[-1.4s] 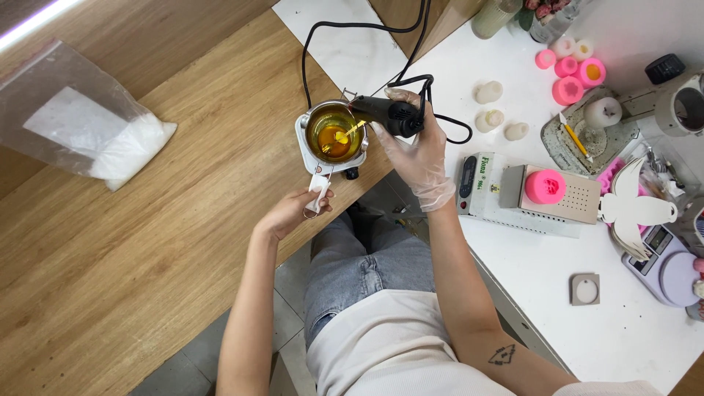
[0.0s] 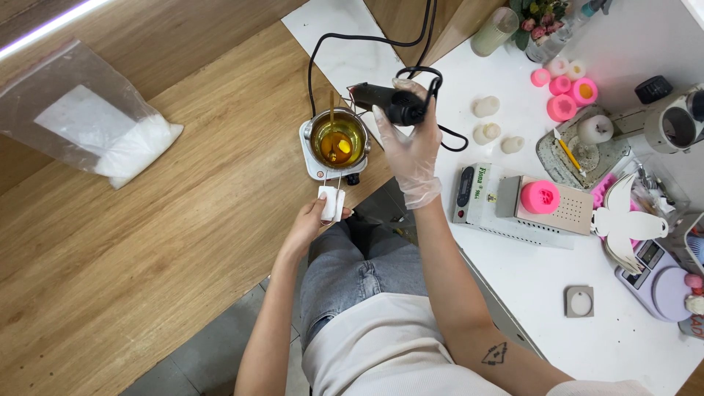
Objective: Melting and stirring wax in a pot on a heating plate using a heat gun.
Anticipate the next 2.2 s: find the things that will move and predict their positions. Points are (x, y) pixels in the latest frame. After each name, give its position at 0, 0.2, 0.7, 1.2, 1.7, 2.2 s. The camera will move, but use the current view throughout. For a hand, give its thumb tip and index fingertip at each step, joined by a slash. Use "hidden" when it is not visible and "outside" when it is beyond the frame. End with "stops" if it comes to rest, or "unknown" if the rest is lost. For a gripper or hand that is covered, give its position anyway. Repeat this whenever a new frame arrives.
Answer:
black heat gun: (389, 103) (361, 110) (396, 117) (391, 123) stops
gold stirring spoon: (332, 122) (328, 127) (312, 138) (314, 149) stops
left hand: (322, 196)/(338, 201) (323, 196)/(340, 201) (327, 196)/(345, 201) (348, 202)/(368, 202) stops
right hand: (377, 113)/(403, 86) (352, 118)/(376, 89) (383, 124)/(405, 97) (376, 130)/(399, 105) stops

